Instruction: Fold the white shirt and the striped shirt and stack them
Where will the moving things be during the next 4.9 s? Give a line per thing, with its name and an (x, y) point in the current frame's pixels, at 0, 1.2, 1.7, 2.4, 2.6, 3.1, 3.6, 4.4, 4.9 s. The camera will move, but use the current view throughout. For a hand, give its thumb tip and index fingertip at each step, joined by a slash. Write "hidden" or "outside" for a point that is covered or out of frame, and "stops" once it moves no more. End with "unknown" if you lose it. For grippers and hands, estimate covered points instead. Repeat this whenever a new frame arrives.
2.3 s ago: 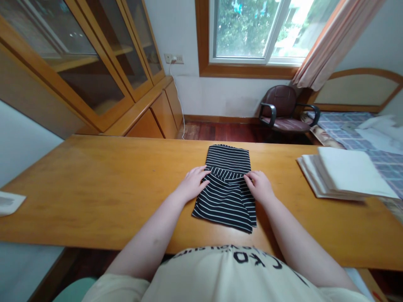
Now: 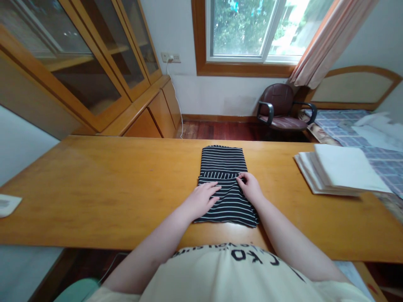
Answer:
left hand: (217, 198)/(220, 187) (211, 197)/(205, 178) (197, 208)/(197, 198) (201, 214)/(204, 202) (208, 218)/(215, 209) (218, 228)/(222, 206) (210, 228)/(221, 214) (211, 196)/(219, 191) (204, 176)/(206, 175)
right hand: (237, 178)/(238, 180) (233, 202)/(236, 183) (234, 182)/(234, 180) (231, 183)/(233, 183) (233, 180)/(234, 182) (223, 202)/(221, 186) (231, 191)/(232, 175) (232, 188)/(232, 176) (243, 201)/(233, 181)

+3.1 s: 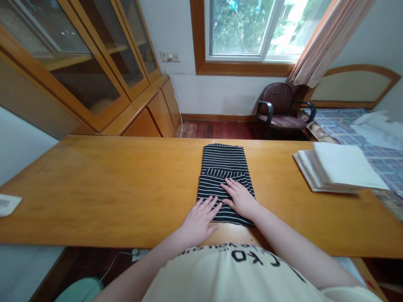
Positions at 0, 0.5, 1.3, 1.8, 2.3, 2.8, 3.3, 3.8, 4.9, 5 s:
black and white striped shirt: (225, 183) (226, 184) (226, 184) (219, 180) (216, 178) stops
left hand: (218, 226)/(223, 204) (211, 226)/(221, 212) (211, 195)/(220, 190) (205, 175)/(206, 174) (199, 172)/(202, 173) (199, 177)/(197, 172) (196, 175)/(194, 176) (196, 156)/(195, 161) (202, 167)/(199, 159) (200, 167)/(198, 159)
right hand: (223, 200)/(222, 185) (231, 190)/(232, 174) (233, 187)/(232, 175) (243, 199)/(233, 179) (235, 181)/(230, 177) (237, 171)/(235, 177) (238, 171)/(236, 177) (231, 156)/(233, 162) (223, 166)/(224, 158) (227, 166)/(227, 158)

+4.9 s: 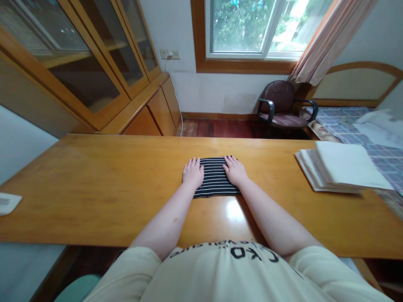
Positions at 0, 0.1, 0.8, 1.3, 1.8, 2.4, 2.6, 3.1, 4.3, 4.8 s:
black and white striped shirt: (215, 177) (216, 177) (216, 176) (215, 177) (215, 182) (216, 200) (215, 202) (217, 206) hidden hidden
left hand: (202, 166)/(199, 158) (200, 166)/(198, 157) (207, 184)/(199, 169) (191, 178)/(188, 168) (185, 175)/(181, 167) stops
right hand: (224, 165)/(225, 157) (227, 164)/(228, 157) (229, 165)/(229, 157) (229, 165)/(230, 157) (229, 174)/(235, 163) (225, 189)/(224, 184) (224, 194)/(224, 191) (219, 180)/(218, 186) unknown

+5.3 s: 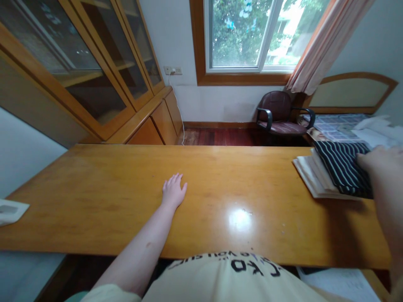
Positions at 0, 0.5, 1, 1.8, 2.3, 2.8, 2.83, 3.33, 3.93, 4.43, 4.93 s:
black and white striped shirt: hidden (345, 169) (352, 171) (352, 171) (352, 171) (352, 171) (352, 171) (352, 171) (352, 171) (353, 153) (254, 172)
left hand: (185, 183)/(182, 175) (185, 183)/(182, 175) (196, 182)/(195, 175) (216, 183)/(210, 171) (213, 182)/(209, 172) (149, 180)/(149, 178) (150, 180)/(150, 177) (165, 178)/(167, 171) (169, 177)/(169, 170) stops

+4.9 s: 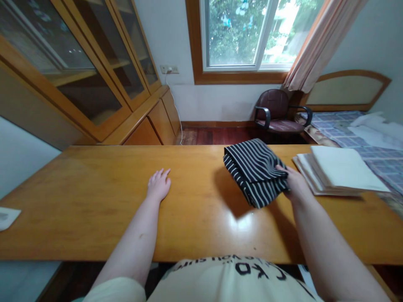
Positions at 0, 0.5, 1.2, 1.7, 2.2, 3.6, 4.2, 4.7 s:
black and white striped shirt: (255, 171) (232, 183) (236, 195) (232, 196) (237, 200) (238, 194) (243, 196) (250, 172)
left hand: (168, 178)/(168, 170) (196, 191)/(195, 183) (232, 219)/(234, 207) (211, 194)/(216, 192) (217, 203)/(219, 196) (221, 216)/(225, 201) (205, 201)/(210, 200) (123, 177)/(125, 168)
right hand: (275, 168)/(272, 167) (239, 192)/(241, 179) (264, 181)/(262, 176) (253, 181)/(249, 179) (265, 179)/(267, 169) (249, 181)/(246, 176) (244, 194)/(242, 184) unknown

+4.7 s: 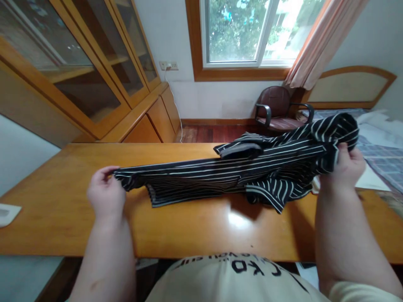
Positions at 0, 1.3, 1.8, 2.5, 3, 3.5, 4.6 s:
black and white striped shirt: (249, 170) hidden (99, 189) stops
white shirt: (370, 179) (370, 179) (345, 165) (265, 159) (222, 180) (222, 183) (221, 185)

